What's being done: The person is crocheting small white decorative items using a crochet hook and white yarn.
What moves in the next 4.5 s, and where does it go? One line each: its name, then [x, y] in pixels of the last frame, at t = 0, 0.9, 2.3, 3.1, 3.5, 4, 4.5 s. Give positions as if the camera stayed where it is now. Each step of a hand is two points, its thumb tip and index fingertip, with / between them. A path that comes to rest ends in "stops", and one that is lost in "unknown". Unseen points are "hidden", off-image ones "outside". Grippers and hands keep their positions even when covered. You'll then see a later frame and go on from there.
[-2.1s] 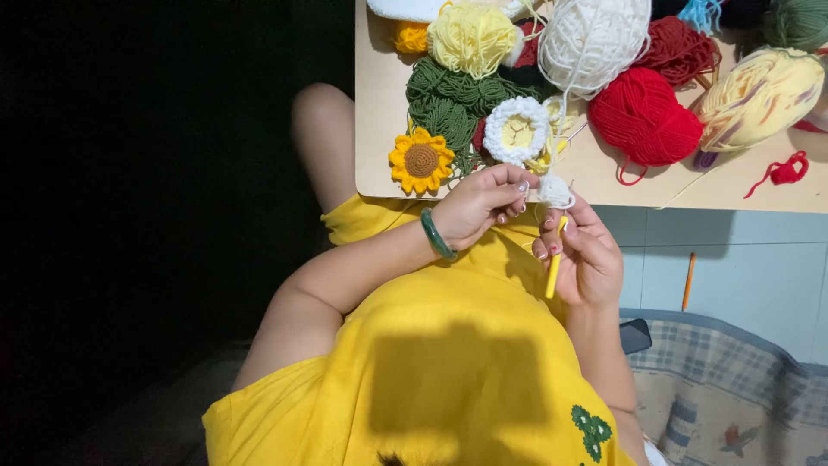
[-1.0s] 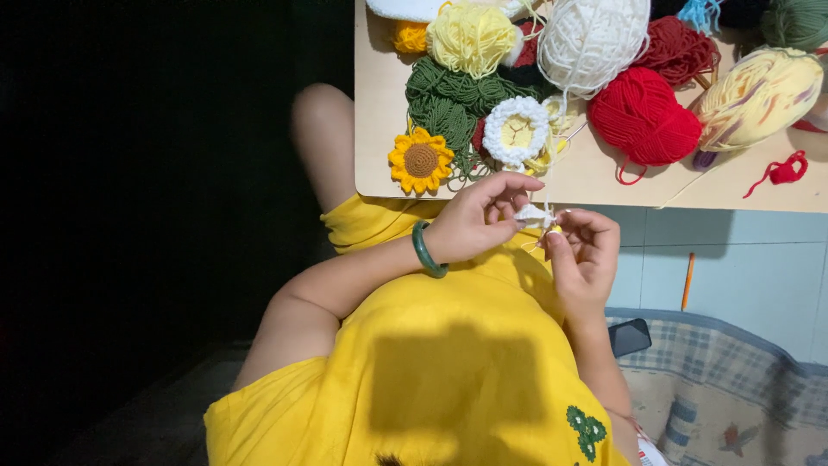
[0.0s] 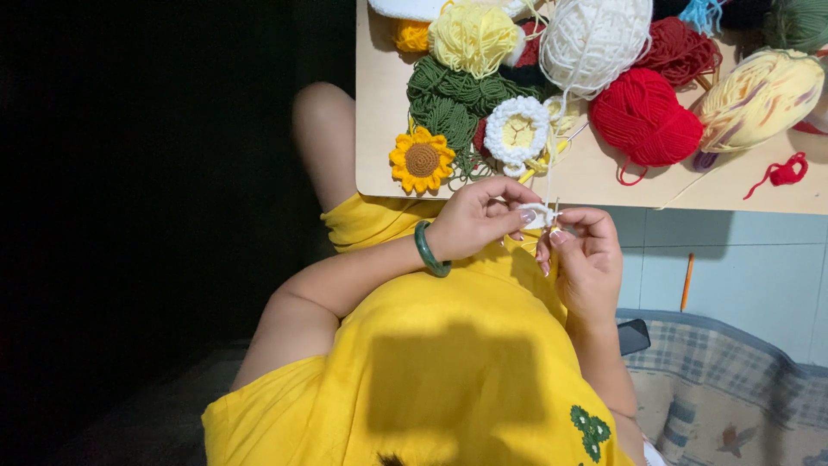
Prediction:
small white crochet piece: [534, 216] [532, 215] [537, 219] [538, 229] [534, 242] [535, 213] [537, 216]
left hand: [526, 216]/[536, 197] [523, 206]/[532, 196] [523, 225]/[530, 222] [526, 262]/[536, 245] [526, 234]/[527, 231] [539, 223]/[555, 199] [539, 220]/[551, 204]
right hand: [557, 233]/[568, 218] [557, 232]/[562, 216] [555, 242]/[559, 222] [563, 244]/[557, 222] [558, 249]/[551, 228] [564, 234]/[561, 210] [545, 226]/[545, 222]

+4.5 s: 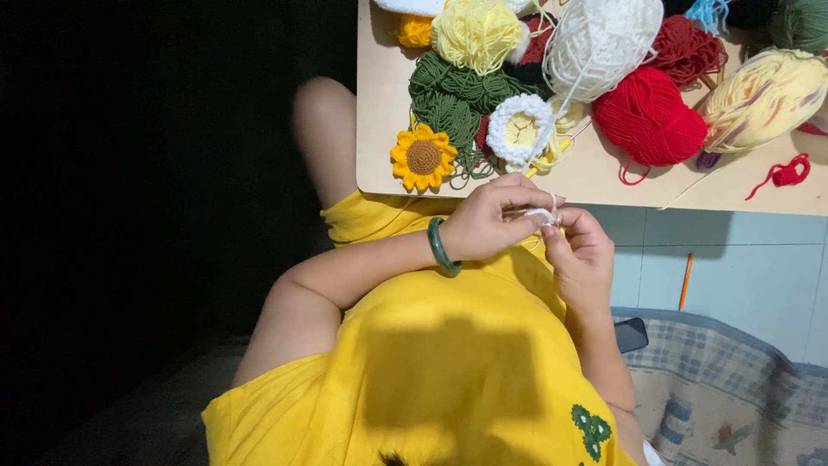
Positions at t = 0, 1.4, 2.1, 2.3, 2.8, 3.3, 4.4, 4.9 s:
small white crochet piece: [540, 216] [537, 223] [542, 222] [541, 224] [538, 228] [531, 218] [522, 213] [527, 212]
left hand: [542, 219]/[554, 204] [544, 223]/[555, 192] [536, 219]/[560, 204] [535, 220]/[564, 208] [540, 227]/[553, 207] [535, 215]/[546, 198] [523, 209]/[541, 201] [530, 200]/[544, 202]
right hand: [547, 225]/[547, 222] [555, 238]/[557, 213] [568, 247]/[569, 220] [570, 249]/[568, 223] [564, 240]/[562, 211] [559, 239]/[552, 208] [557, 242]/[541, 218] [552, 226]/[543, 200]

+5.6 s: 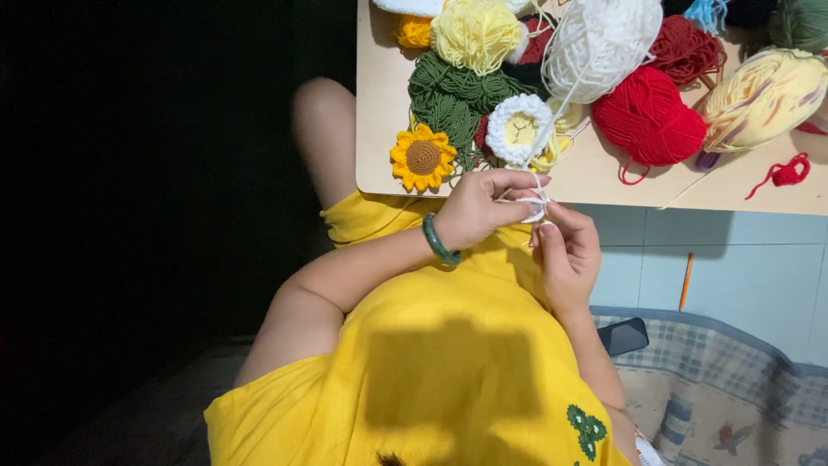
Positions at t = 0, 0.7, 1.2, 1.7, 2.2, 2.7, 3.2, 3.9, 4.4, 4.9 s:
yellow-handled crochet hook: [543, 225] [557, 233] [557, 224] [554, 226] [553, 230] [559, 226] [557, 229] [561, 239] [557, 245] [566, 238]
left hand: [537, 208]/[542, 177] [537, 205]/[552, 184] [544, 204]/[561, 190] [538, 208]/[549, 182] [529, 208]/[547, 197] [539, 211]/[554, 191] [535, 213]/[556, 194] [532, 214]/[555, 197] [530, 209]/[553, 203] [543, 219]/[564, 202]
right hand: [547, 224]/[549, 206] [564, 239]/[552, 207] [563, 225]/[561, 202] [557, 228]/[558, 213] [563, 244]/[554, 231] [564, 239]/[558, 228] [563, 243]/[558, 230] [566, 247]/[562, 228] [563, 253]/[558, 235] [570, 240]/[567, 206]

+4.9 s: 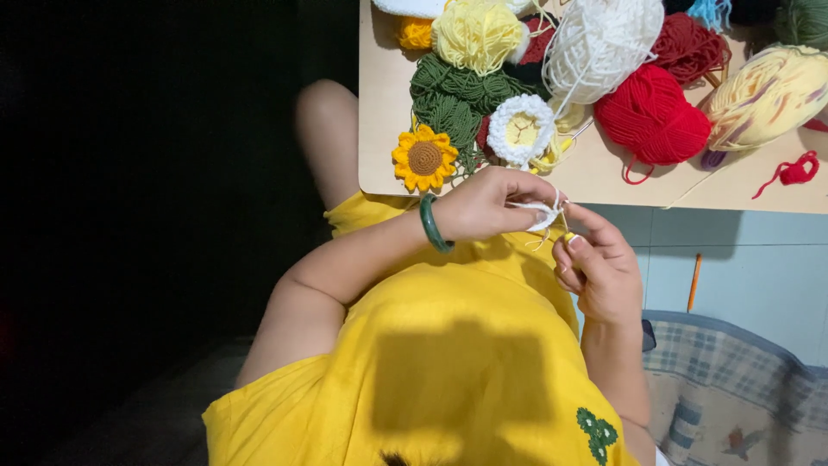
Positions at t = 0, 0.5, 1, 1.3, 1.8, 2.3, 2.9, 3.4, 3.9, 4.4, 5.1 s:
small white crochet piece: [543, 216] [541, 214] [538, 215] [540, 211] [544, 194] [539, 202] [552, 210] [558, 201] [546, 205] [538, 211] [548, 212]
yellow-handled crochet hook: [569, 237] [569, 234] [568, 239] [564, 232] [560, 217] [559, 221] [578, 237] [570, 227] [568, 226] [568, 250] [573, 235]
left hand: [545, 217]/[567, 200] [543, 212]/[561, 192] [539, 212]/[556, 196] [535, 204]/[554, 202] [551, 196]/[559, 183] [544, 203]/[551, 173] [555, 211]/[574, 192] [565, 204]/[583, 184] [552, 209]/[564, 186] [538, 215]/[559, 200] [549, 213]/[563, 198]
right hand: [573, 238]/[570, 205] [575, 238]/[568, 208] [577, 247]/[556, 218] [575, 238]/[552, 210] [563, 217]/[559, 191] [568, 224]/[556, 200] [584, 239]/[574, 206] [578, 227]/[582, 199] [574, 235]/[569, 216] [575, 254]/[566, 233] [577, 240]/[573, 209]

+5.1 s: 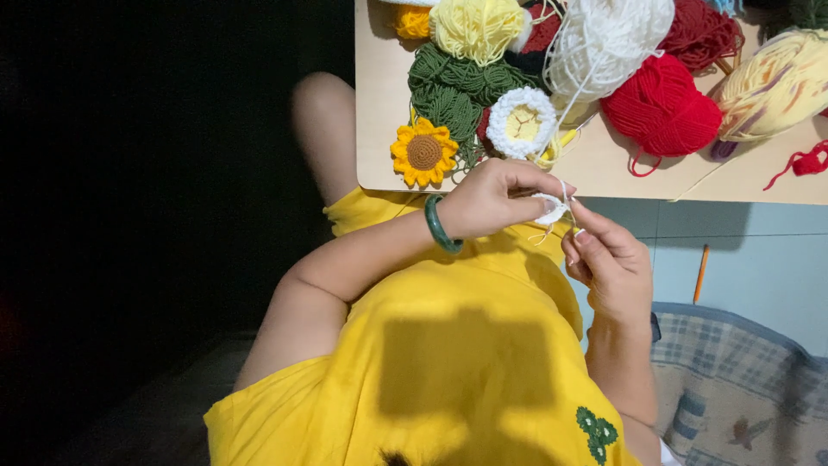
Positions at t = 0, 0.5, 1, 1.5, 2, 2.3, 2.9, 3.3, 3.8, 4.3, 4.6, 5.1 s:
yellow-handled crochet hook: [577, 232] [574, 237] [569, 226] [566, 218] [565, 219] [572, 230] [572, 225] [568, 220] [561, 227] [574, 231] stops
left hand: [553, 209]/[567, 194] [550, 208]/[564, 196] [546, 195]/[565, 192] [553, 195]/[570, 183] [550, 201]/[557, 176] [550, 196]/[566, 179] [568, 199]/[579, 184] [553, 204]/[562, 177] [536, 203]/[555, 186] [554, 209]/[576, 190] [551, 208]/[571, 192] [551, 207]/[569, 189]
right hand: [582, 236]/[578, 204] [584, 241]/[565, 212] [575, 229]/[563, 200] [570, 217]/[564, 195] [576, 225]/[564, 199] [584, 239]/[564, 212] [581, 223]/[580, 188] [571, 221]/[575, 201] [570, 236]/[558, 220] [579, 231]/[576, 197] [578, 235]/[576, 203] [580, 237]/[575, 205]

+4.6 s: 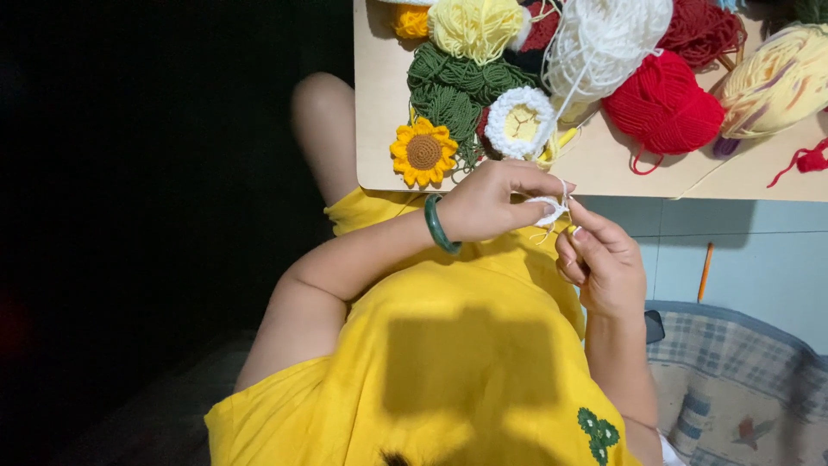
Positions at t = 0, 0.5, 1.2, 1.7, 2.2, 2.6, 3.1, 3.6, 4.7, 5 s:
left hand: [550, 206]/[570, 190] [550, 206]/[568, 187] [543, 209]/[564, 196] [552, 196]/[566, 186] [552, 201]/[560, 171] [547, 197]/[573, 182] [563, 207]/[579, 189] [557, 204]/[569, 177] [555, 210]/[581, 202] [567, 198]/[589, 194]
right hand: [579, 233]/[576, 201] [580, 235]/[575, 203] [585, 248]/[561, 219] [574, 218]/[565, 190] [578, 220]/[568, 197] [585, 239]/[568, 206] [579, 230]/[577, 197] [578, 215]/[585, 195] [589, 237]/[588, 203] [582, 232]/[581, 200]

